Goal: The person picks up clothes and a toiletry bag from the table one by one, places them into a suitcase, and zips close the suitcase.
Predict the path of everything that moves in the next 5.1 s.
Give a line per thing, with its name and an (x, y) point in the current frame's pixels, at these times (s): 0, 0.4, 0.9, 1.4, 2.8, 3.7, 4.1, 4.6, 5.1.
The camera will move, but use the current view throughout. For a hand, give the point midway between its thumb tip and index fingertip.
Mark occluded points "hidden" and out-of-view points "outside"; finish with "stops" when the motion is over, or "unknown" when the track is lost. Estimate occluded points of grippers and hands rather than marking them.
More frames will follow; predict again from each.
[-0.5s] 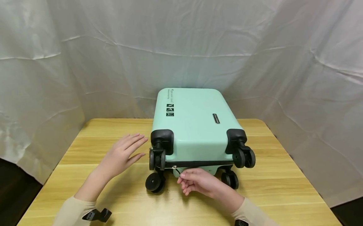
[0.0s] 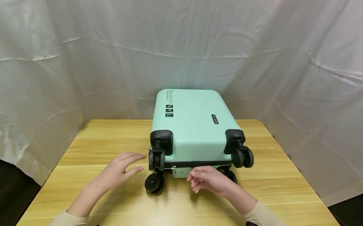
small metal suitcase zipper pull: (174, 169) (174, 169) (174, 169) (174, 170) (169, 168) (151, 168) (150, 166) (148, 158) (148, 154)
left hand: (146, 163) (154, 174) (169, 176) (175, 174) (169, 172) (152, 170) (149, 167) (145, 159) (145, 156)
right hand: (191, 177) (200, 172) (211, 154) (207, 145) (200, 141) unknown

